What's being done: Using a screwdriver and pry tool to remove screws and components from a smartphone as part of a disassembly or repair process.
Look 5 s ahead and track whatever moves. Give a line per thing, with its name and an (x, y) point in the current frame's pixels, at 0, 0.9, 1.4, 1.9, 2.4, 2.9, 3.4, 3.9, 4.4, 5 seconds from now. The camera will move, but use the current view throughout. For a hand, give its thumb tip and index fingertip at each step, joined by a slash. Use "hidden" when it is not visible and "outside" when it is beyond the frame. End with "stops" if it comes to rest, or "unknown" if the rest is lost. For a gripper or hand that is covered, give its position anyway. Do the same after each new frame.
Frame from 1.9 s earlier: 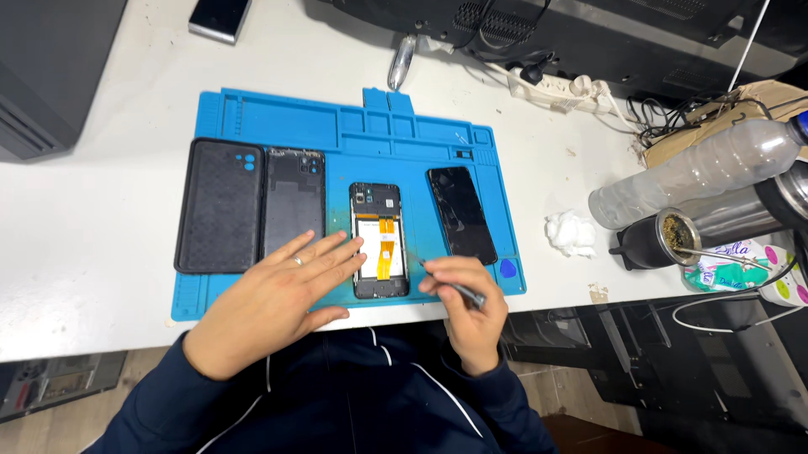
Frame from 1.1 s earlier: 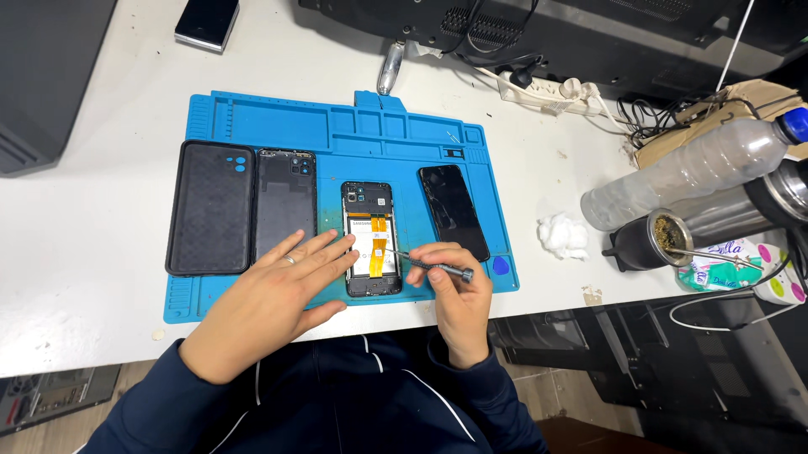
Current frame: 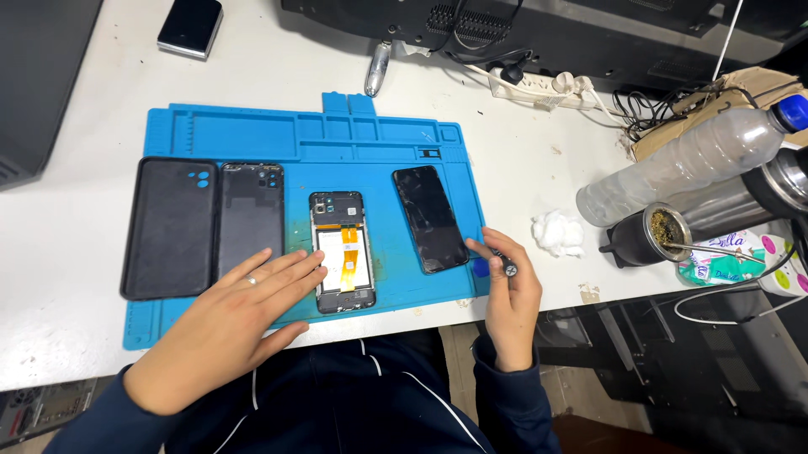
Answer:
precision screwdriver: (497, 259) (509, 220) (416, 174) (368, 220) (393, 172) (374, 224) (371, 232) (367, 240) (375, 241) (374, 237)
left hand: (306, 326)/(327, 270) (288, 288)/(305, 235) (300, 217)/(318, 188) (295, 221)/(290, 221) (310, 242)/(306, 242) (311, 284)/(311, 257) stops
right hand: (497, 256)/(484, 239) (510, 221)/(496, 207) (381, 175)/(382, 163) (372, 221)/(360, 216) (383, 180)/(385, 172) (360, 239)/(364, 222) (358, 245)/(361, 236) (359, 251)/(356, 239) (361, 253)/(345, 251) (363, 248)/(352, 251)

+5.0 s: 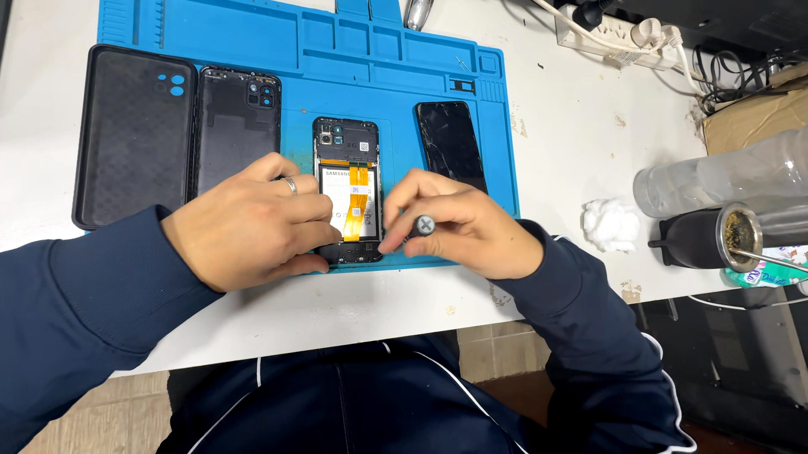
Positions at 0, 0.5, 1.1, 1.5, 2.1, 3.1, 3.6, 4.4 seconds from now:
precision screwdriver: (414, 232) (403, 236) (412, 231) (408, 231) (407, 226) (465, 193) (487, 177) (490, 169)
left hand: (326, 265)/(325, 240) (326, 264)/(325, 239) (326, 263)/(326, 241) (326, 264)/(326, 241) (325, 263)/(325, 240) (372, 258)/(365, 260) (381, 251)/(359, 264) (384, 263)/(373, 264)
right hand: (400, 245)/(385, 247) (399, 248)/(385, 242) (389, 254)/(386, 244) (389, 254)/(390, 239) (394, 242)/(394, 231) (441, 196)/(447, 189) (461, 181)/(471, 174) (465, 171)/(472, 159)

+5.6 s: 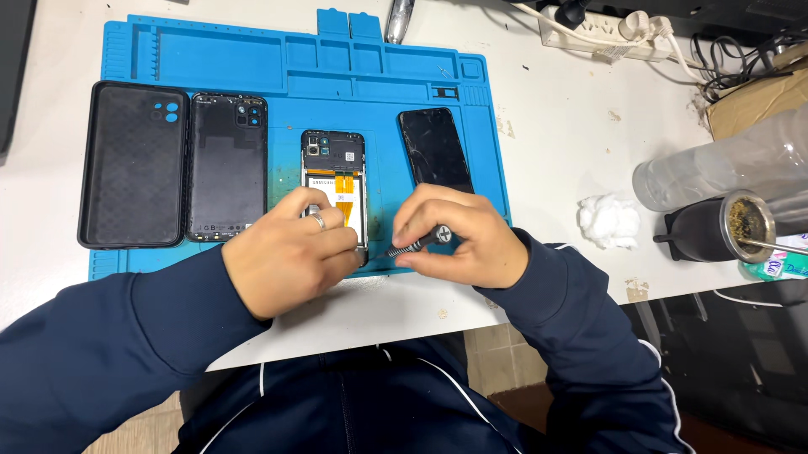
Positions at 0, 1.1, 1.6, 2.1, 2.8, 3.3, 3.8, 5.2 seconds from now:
precision screwdriver: (417, 245) (436, 228) (436, 225) (446, 211) (443, 206) (440, 207) (418, 215) (435, 195)
left hand: (359, 252)/(346, 257) (359, 261)/(361, 265) (368, 262)/(366, 264) (313, 133)/(306, 140) (293, 69)/(296, 76) (272, 64)/(288, 80) (323, 189)/(308, 196) (369, 257)/(365, 255)
right hand: (393, 254)/(398, 246) (411, 235)/(415, 226) (412, 232)/(416, 222) (423, 223)/(436, 209) (423, 216)/(434, 202) (419, 218)/(428, 202) (403, 225)/(410, 213) (421, 201)/(425, 192)

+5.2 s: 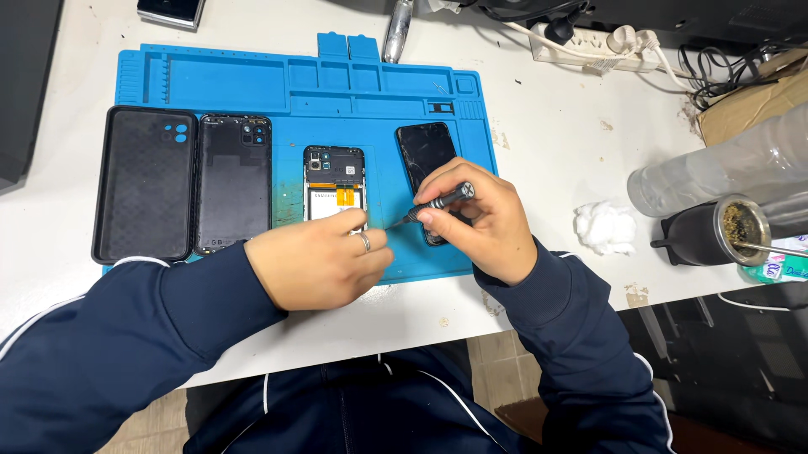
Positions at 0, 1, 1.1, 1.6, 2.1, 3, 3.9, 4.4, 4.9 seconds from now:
precision screwdriver: (433, 206) (428, 209) (421, 213) (436, 193) (457, 180) (460, 182) (460, 183) (402, 183) (387, 220)
left hand: (371, 267)/(367, 265) (361, 255)/(356, 252) (352, 247)/(345, 245) (315, 191)/(317, 194) (293, 161)/(300, 165) (345, 219)/(337, 222) (294, 116)/(298, 129) (308, 262)/(283, 243) (317, 267)/(292, 245)
right hand: (420, 212)/(423, 203) (413, 218)/(416, 209) (407, 224)/(408, 211) (426, 199)/(430, 187) (453, 175)/(455, 172) (453, 175)/(455, 172) (457, 182)/(454, 176) (390, 199)/(395, 171) (380, 232)/(380, 215)

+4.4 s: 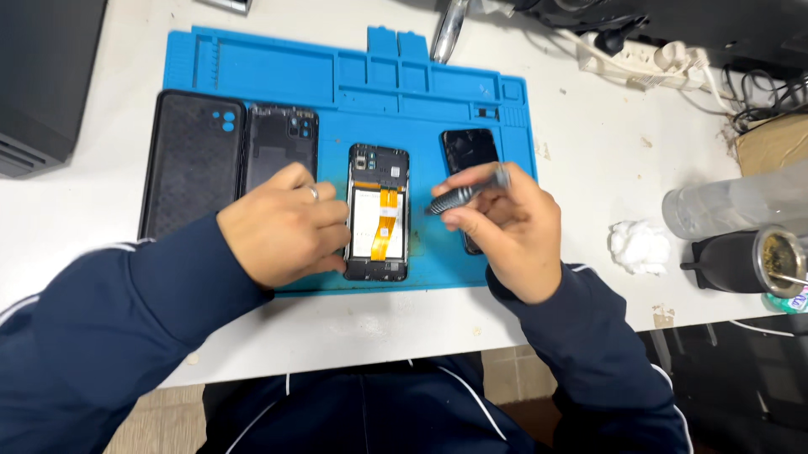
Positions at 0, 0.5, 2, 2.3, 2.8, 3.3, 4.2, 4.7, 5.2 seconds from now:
precision screwdriver: (462, 195) (438, 229) (421, 249) (425, 236) (409, 250) (409, 251) (417, 249) (437, 238) (427, 237)
left hand: (344, 260)/(323, 240) (353, 266)/(330, 243) (349, 260)/(339, 246) (349, 262)/(341, 247) (351, 260)/(341, 247) (351, 263)/(339, 247) (362, 278)/(356, 254) (369, 257)/(369, 253) (353, 226)/(347, 226)
right hand: (448, 210)/(455, 183) (429, 240)/(431, 224) (410, 260)/(402, 243) (425, 243)/(414, 229) (409, 259)/(403, 245) (410, 260)/(401, 245) (421, 256)/(412, 242) (442, 244)/(436, 230) (428, 243)/(425, 230)

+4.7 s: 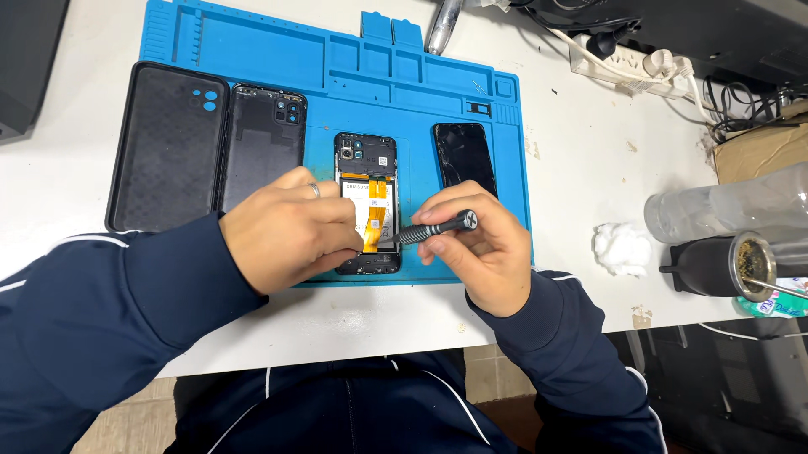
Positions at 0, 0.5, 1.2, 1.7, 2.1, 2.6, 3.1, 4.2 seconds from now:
precision screwdriver: (428, 231) (418, 229) (432, 221) (467, 203) (466, 205) (417, 231) (420, 226) (411, 248)
left hand: (356, 249)/(357, 245) (341, 217)/(335, 216) (356, 260)/(352, 258) (330, 68)/(333, 73) (326, 76)/(333, 86) (332, 242)/(337, 230) (343, 266)/(346, 249) (341, 267)/(347, 247)
right hand: (433, 236)/(427, 222) (418, 235)/(416, 222) (431, 226)/(433, 216) (466, 206)/(468, 196) (464, 208)/(470, 200) (408, 242)/(408, 222) (410, 233)/(410, 220) (398, 255)/(399, 243)

